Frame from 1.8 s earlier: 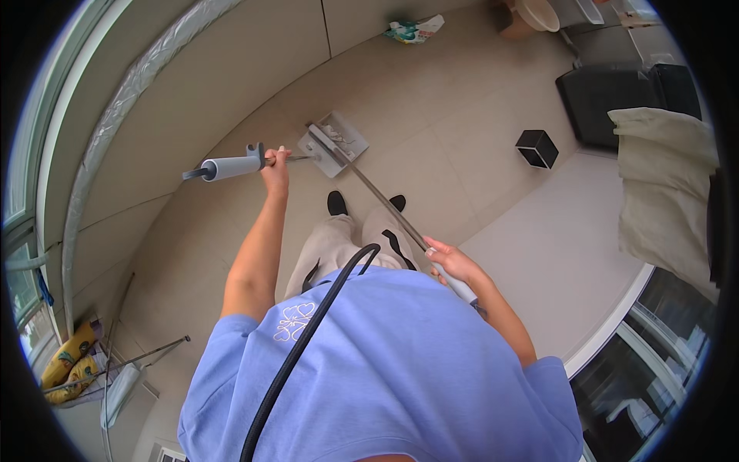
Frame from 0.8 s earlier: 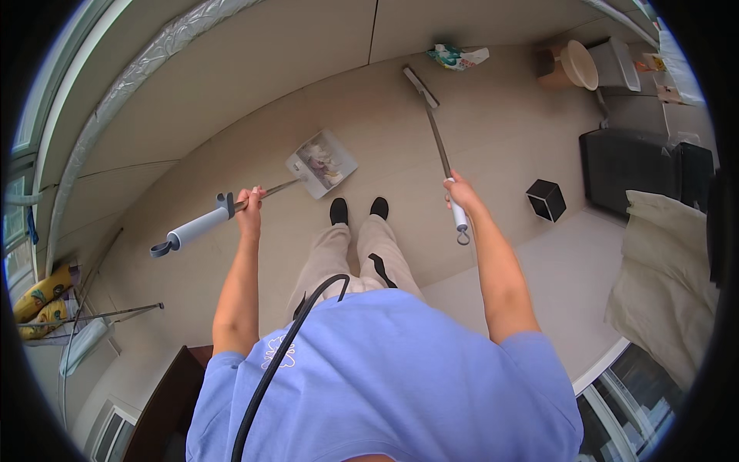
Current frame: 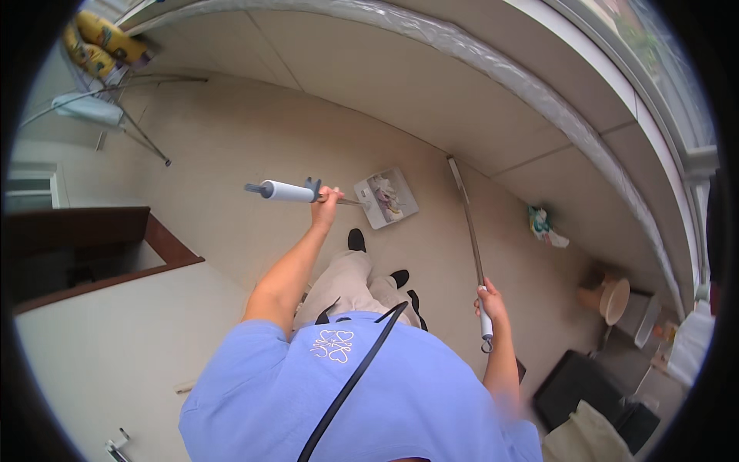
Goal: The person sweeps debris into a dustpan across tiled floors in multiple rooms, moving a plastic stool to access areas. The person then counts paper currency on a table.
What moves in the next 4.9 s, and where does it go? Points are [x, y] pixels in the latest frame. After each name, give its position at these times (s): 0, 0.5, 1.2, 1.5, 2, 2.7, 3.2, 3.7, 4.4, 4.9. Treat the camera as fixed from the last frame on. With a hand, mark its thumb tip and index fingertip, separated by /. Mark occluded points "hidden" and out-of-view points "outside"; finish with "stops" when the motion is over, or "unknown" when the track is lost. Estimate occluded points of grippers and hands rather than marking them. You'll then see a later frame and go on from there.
gray long-handled dustpan: [382, 200] [343, 185] [238, 181] [204, 195] [180, 214] [172, 229] [161, 227] [157, 228] [158, 236] [152, 234]
gray broom with metal pole: [472, 237] [407, 209] [270, 130] [224, 132] [181, 132] [170, 181] [140, 179] [141, 200] [142, 202] [144, 237]
left hand: [336, 188]/[335, 199] [334, 180]/[337, 184] [220, 215]/[226, 221] [195, 228]/[200, 230] [179, 247]/[182, 246] [174, 261]/[177, 259] [167, 258]/[169, 255] [163, 252]/[165, 250] [166, 247]/[168, 243] [158, 235]/[159, 230]
right hand: [478, 289]/[484, 278] [473, 259]/[467, 247] [332, 125]/[329, 123] [257, 116]/[261, 117] [196, 112]/[199, 111] [168, 158]/[175, 159] [140, 166]/[144, 166] [139, 182]/[144, 183] [134, 184]/[140, 187] [140, 222]/[144, 229]

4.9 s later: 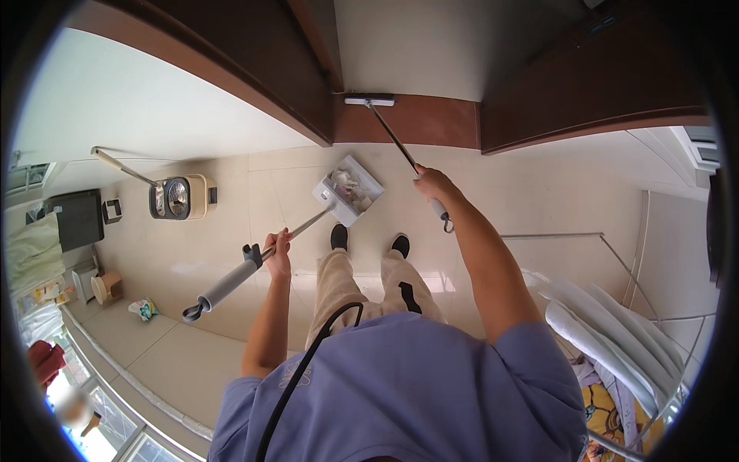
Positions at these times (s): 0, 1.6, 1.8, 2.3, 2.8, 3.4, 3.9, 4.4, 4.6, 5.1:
gray long-handled dustpan: [346, 193] [297, 281] [302, 280] [300, 293] [301, 293] [299, 299] [289, 308] [283, 312] [275, 312] [264, 297]
gray broom with metal pole: [404, 152] [395, 202] [413, 210] [416, 255] [389, 217] [430, 248] [392, 292] [388, 283] [389, 291] [412, 270]
left hand: [282, 231]/[286, 238] [272, 314]/[276, 318] [272, 302]/[278, 306] [280, 285]/[285, 291] [277, 292]/[281, 296] [281, 276]/[283, 282] [282, 274]/[285, 281] [278, 278]/[282, 283] [275, 276]/[280, 281] [263, 255]/[254, 252]
right hand: [421, 185]/[419, 165] [449, 233]/[446, 218] [470, 254]/[468, 237] [460, 301]/[460, 284] [450, 248]/[442, 233] [451, 295]/[456, 279] [432, 338]/[436, 320] [419, 320]/[423, 303] [438, 342]/[444, 324] [482, 340]/[490, 327]

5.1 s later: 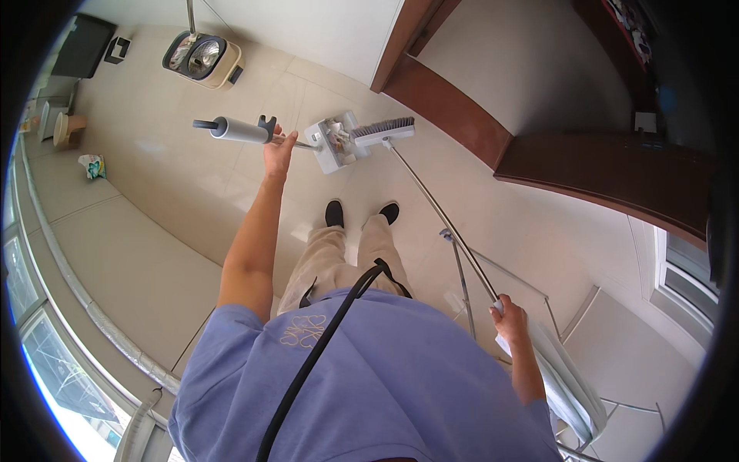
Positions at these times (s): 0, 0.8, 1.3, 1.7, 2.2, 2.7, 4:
gray broom with metal pole: [445, 219] [456, 205] [468, 190] [480, 196] [485, 210] [483, 219] [482, 235]
left hand: [295, 133]/[282, 129] [413, 158]/[417, 162] [416, 167]/[421, 170] [334, 139]/[342, 142] [358, 133]/[357, 133] [376, 131]/[375, 131] [372, 113]/[371, 115]
right hand: [494, 309]/[502, 299] [560, 332]/[565, 321] [523, 239]/[530, 241] [543, 248]/[550, 249] [547, 260]/[555, 262] [543, 266]/[550, 266] [535, 268]/[545, 269]

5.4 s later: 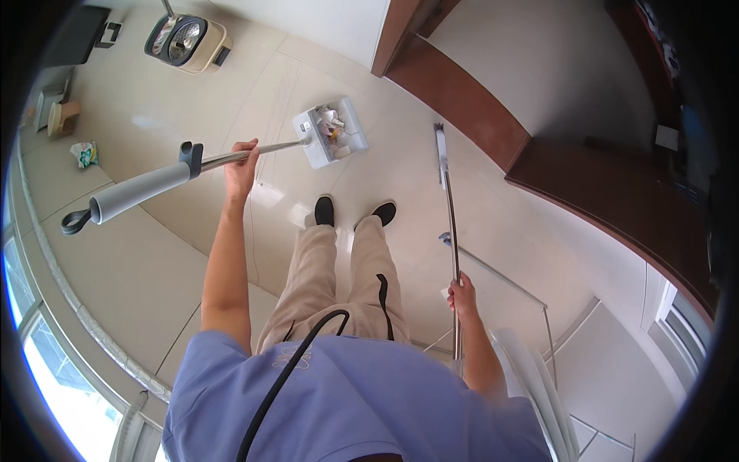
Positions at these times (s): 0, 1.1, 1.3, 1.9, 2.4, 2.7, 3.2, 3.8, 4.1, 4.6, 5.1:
gray long-handled dustpan: [327, 134] [303, 157] [302, 162] [301, 160] [305, 154] [303, 155] [297, 152] [291, 156] [292, 156] [288, 151] [289, 158]
gray broom with metal pole: [453, 237] [421, 210] [382, 223] [393, 152] [438, 148] [414, 162] [407, 164] [409, 159] [378, 173] [370, 153] [390, 155]
left hand: [256, 150]/[254, 146] [236, 195]/[236, 195] [236, 197]/[236, 198] [224, 227]/[226, 228] [236, 219]/[237, 221] [239, 221]/[240, 223] [243, 225]/[243, 227] [245, 226]/[246, 227] [250, 231]/[250, 232] [254, 230]/[256, 233] [253, 213]/[255, 215]
right hand: [453, 281]/[458, 271] [415, 227]/[423, 213] [380, 232]/[387, 218] [386, 146]/[388, 131] [432, 152]/[431, 143] [409, 164]/[410, 156] [417, 177]/[415, 168] [413, 164]/[409, 156] [405, 184]/[397, 177] [370, 154]/[367, 146] [426, 191]/[421, 175]

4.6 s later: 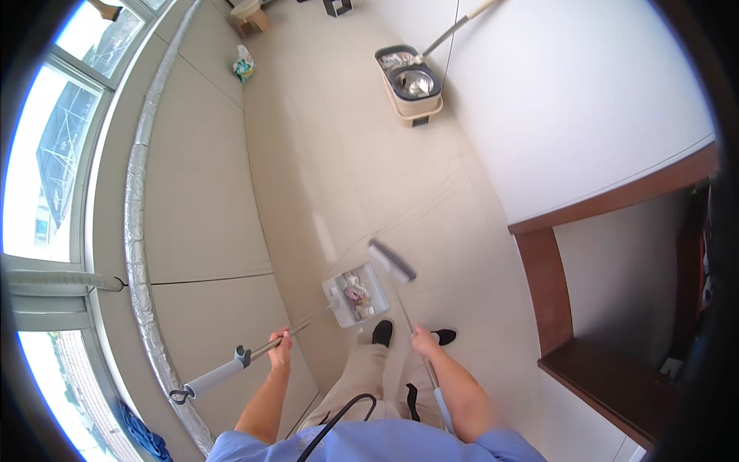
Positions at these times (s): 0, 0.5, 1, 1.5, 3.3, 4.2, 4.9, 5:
gray long-handled dustpan: [352, 296] [348, 307] [378, 341] [470, 370] [665, 322] [695, 286] [694, 256] [694, 253]
gray broom with metal pole: [413, 333] [423, 355] [437, 396] [471, 414] [612, 398] [659, 384] [682, 337] [685, 330]
left hand: [286, 334]/[286, 336] [294, 321]/[295, 322] [352, 316]/[350, 314] [464, 347]/[461, 338] [675, 279]/[672, 281] [702, 249]/[701, 249] [697, 228]/[695, 229] [696, 225]/[694, 226]
right hand: [413, 336]/[417, 324] [424, 397]/[433, 381] [436, 421]/[434, 422] [470, 416]/[465, 418] [603, 406]/[596, 407] [644, 399]/[642, 402] [678, 349]/[677, 348] [683, 339]/[682, 337]

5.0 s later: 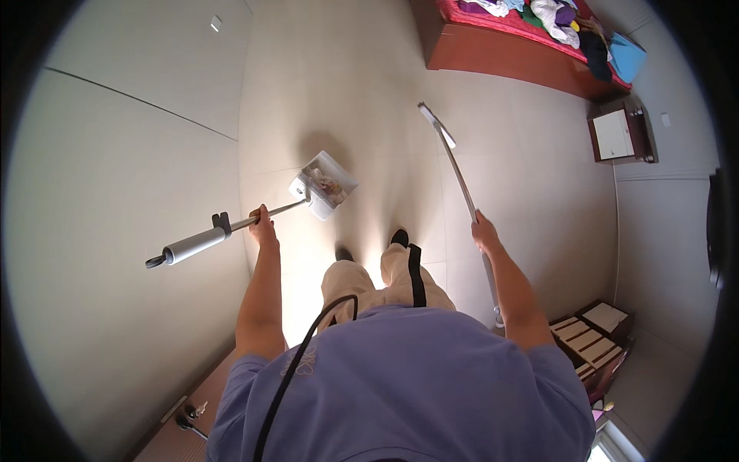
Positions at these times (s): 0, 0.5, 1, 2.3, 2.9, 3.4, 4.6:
gray long-handled dustpan: [322, 186] [312, 156] [301, 139] [272, 53] outside outside outside
gray broom with metal pole: [470, 203] [406, 168] [409, 153] [390, 3] outside outside outside
left hand: [262, 205]/[264, 211] [256, 175]/[257, 181] [245, 161]/[245, 167] [231, 80]/[232, 85] [244, 8]/[243, 11] outside outside
right hand: [476, 225]/[478, 211] [416, 192]/[418, 177] [436, 186]/[434, 172] [429, 22]/[429, 25] outside outside outside

